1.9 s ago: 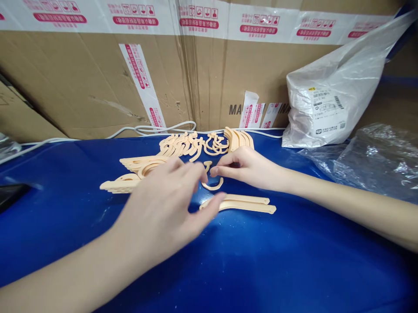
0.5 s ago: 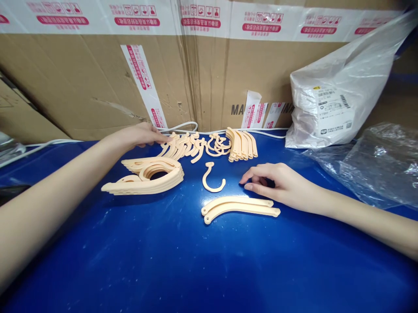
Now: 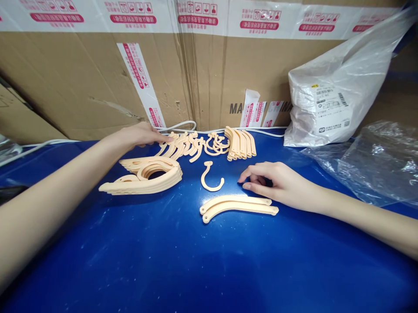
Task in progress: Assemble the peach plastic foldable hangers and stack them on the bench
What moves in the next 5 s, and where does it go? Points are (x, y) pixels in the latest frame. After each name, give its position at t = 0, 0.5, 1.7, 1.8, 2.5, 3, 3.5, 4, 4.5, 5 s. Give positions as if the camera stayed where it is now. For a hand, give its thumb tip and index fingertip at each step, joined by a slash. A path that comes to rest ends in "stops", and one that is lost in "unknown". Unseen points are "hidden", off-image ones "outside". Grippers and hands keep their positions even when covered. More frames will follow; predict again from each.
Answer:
short peach hanger end piece: (167, 141) (167, 141) (199, 121) (219, 156) (240, 183) (239, 174) (241, 173) (241, 175) (248, 174) (243, 180)
short peach hanger end piece: (163, 146) (163, 147) (192, 122) (211, 152) (239, 176) (240, 169) (242, 168) (242, 170) (248, 171) (242, 177)
left hand: (178, 138)/(163, 144) (180, 132)/(168, 136) (205, 112)/(202, 108) (230, 141)/(227, 134) (250, 176)/(248, 179) (238, 172)/(238, 185) (238, 172)/(238, 184) (240, 173)/(239, 187) (233, 162)/(233, 162) (213, 208)/(217, 193)
right hand: (244, 186)/(241, 186) (245, 187)/(241, 187) (249, 175)/(243, 170) (257, 166)/(246, 159) (257, 162)/(255, 167) (255, 165)/(260, 168) (256, 162)/(258, 166) (256, 168)/(257, 162) (262, 168)/(254, 163) (254, 174)/(250, 173)

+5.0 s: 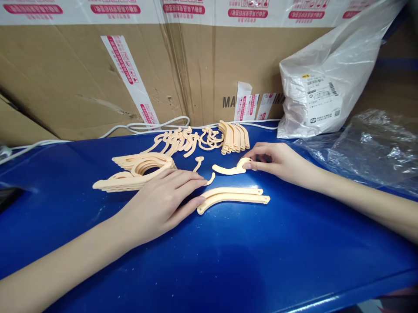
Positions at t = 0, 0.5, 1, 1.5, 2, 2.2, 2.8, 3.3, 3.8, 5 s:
peach plastic hanger hook: (198, 169) (198, 169) (198, 169) (198, 169) (198, 169) (198, 169) (191, 170) (221, 213) (240, 151) (240, 155)
long curved peach hanger arm: (233, 198) (233, 198) (233, 198) (233, 198) (233, 198) (233, 198) (233, 198) (233, 198) (233, 198) (191, 180)
short peach hanger end piece: (233, 169) (231, 169) (229, 171) (223, 174) stops
left hand: (203, 199)/(208, 185) (202, 199)/(205, 187) (201, 199)/(205, 191) (203, 199)/(199, 181) (204, 199)/(197, 181) (198, 196)/(198, 183) (189, 192)/(196, 186) (210, 236)/(220, 234) (209, 206)/(202, 201) (196, 165)/(200, 180)
right hand: (243, 165)/(241, 165) (242, 167)/(239, 162) (241, 167)/(237, 165) (247, 158)/(240, 159) (247, 158)/(239, 160) (246, 158)/(238, 160) (248, 157)/(242, 155) (234, 198)/(224, 191) (245, 162)/(243, 167) (231, 166)/(239, 182)

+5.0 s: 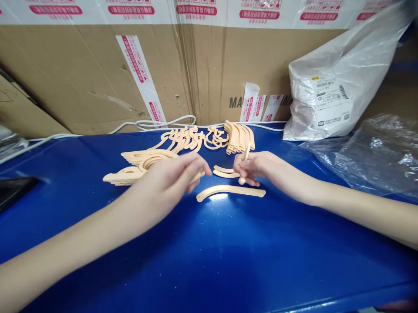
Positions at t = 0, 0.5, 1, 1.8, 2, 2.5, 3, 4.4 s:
peach plastic hanger hook: (247, 154) (242, 166) (253, 147) (244, 158) (243, 159) (243, 159) (245, 160) (248, 157)
long curved peach hanger arm: (197, 177) (178, 197) (201, 186) (207, 192) (211, 193) (214, 192) stops
left hand: (204, 162)/(207, 176) (216, 208)/(216, 197) (214, 194)/(219, 187) (214, 197)/(227, 188) (213, 197)/(231, 187) (211, 197)/(228, 188) stops
right hand: (238, 164)/(246, 180) (247, 177)/(248, 198) (245, 160)/(240, 167) (239, 172)/(229, 153) (240, 174)/(229, 155) (239, 175)/(232, 153) (239, 176)/(236, 155) (240, 174)/(234, 147)

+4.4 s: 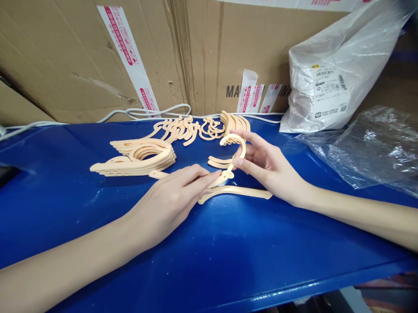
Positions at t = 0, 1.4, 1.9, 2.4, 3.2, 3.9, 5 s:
peach plastic hanger hook: (242, 144) (214, 145) (205, 144) (209, 149) (214, 153) (217, 152) (218, 153)
long curved peach hanger arm: (206, 183) (181, 203) (175, 200) (178, 202) (176, 205) (181, 207) (191, 202)
long curved peach hanger arm: (235, 190) (234, 195) (221, 184) (228, 180) (226, 186) (227, 187) (235, 187)
left hand: (201, 187)/(222, 177) (212, 178)/(211, 180) (208, 167)/(206, 174) (210, 171)/(212, 181) (212, 174)/(216, 180) (213, 181)/(218, 184) (216, 183)/(216, 196)
right hand: (233, 161)/(228, 135) (221, 204)/(224, 188) (232, 183)/(221, 184) (237, 179)/(216, 169) (224, 195)/(226, 185) (225, 193)/(235, 190) (226, 192)/(243, 192)

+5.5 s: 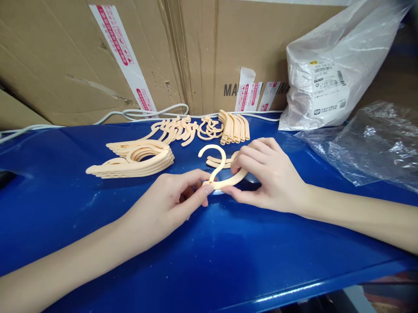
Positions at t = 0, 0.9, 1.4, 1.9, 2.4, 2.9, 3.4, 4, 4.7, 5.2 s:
peach plastic hanger hook: (221, 152) (216, 150) (221, 149) (229, 146) (242, 155) (245, 151) (245, 150) (241, 156) (233, 159) (237, 152)
long curved peach hanger arm: (201, 191) (207, 187) (213, 199) (224, 183) (241, 176) (244, 168) (246, 168) (240, 167) (229, 182) (227, 184)
long curved peach hanger arm: (238, 177) (224, 155) (230, 147) (236, 132) (237, 142) (241, 142) (241, 142) (236, 152) (236, 154) (242, 143)
short peach hanger end piece: (225, 165) (225, 165) (225, 165) (225, 165) (225, 165) (225, 165) (223, 162) (199, 182) (198, 179) (205, 175)
short peach hanger end piece: (229, 160) (229, 160) (229, 160) (229, 160) (229, 160) (229, 160) (226, 157) (203, 164) (198, 167) (198, 167)
left hand: (216, 188)/(217, 192) (218, 189)/(214, 200) (216, 203)/(220, 194) (210, 187)/(222, 181) (218, 194)/(224, 163) (217, 191)/(219, 167) (216, 195)/(222, 168) (207, 186)/(200, 168) (200, 178)/(199, 186) (207, 180)/(209, 179)
right hand: (223, 187)/(235, 176) (223, 184)/(225, 163) (233, 165)/(233, 169) (249, 158)/(239, 158) (255, 153)/(243, 151) (252, 149)/(244, 146) (250, 148)/(243, 144) (246, 154)/(236, 145) (226, 188)/(224, 182) (232, 187)/(222, 182)

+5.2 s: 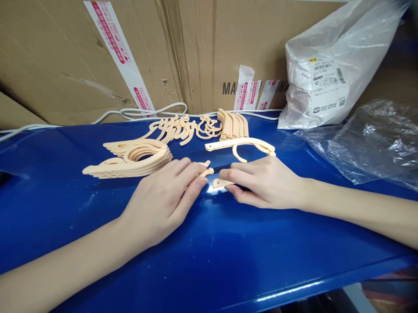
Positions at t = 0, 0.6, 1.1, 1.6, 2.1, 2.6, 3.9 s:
peach plastic hanger hook: (235, 150) (234, 149) (232, 153) (229, 158) (228, 153) (219, 159) (219, 143)
long curved peach hanger arm: (225, 183) (224, 183) (223, 189) (223, 190) (223, 192) (224, 197) (235, 198)
long curved peach hanger arm: (240, 142) (239, 139) (238, 143) (235, 150) (233, 144) (223, 149) (226, 137)
short peach hanger end piece: (202, 175) (201, 184) (208, 190) (208, 194) (207, 200) (205, 208) (213, 214)
left hand: (204, 180)/(206, 178) (210, 192)/(206, 185) (212, 195)/(199, 194) (204, 195)/(194, 199) (217, 202)/(198, 198) (217, 207)/(198, 213) (208, 194)/(217, 181)
right hand: (230, 187)/(220, 181) (226, 188)/(222, 178) (226, 197)/(226, 185) (227, 197)/(226, 187) (225, 198)/(222, 187) (231, 197)/(226, 183) (232, 153)/(227, 149)

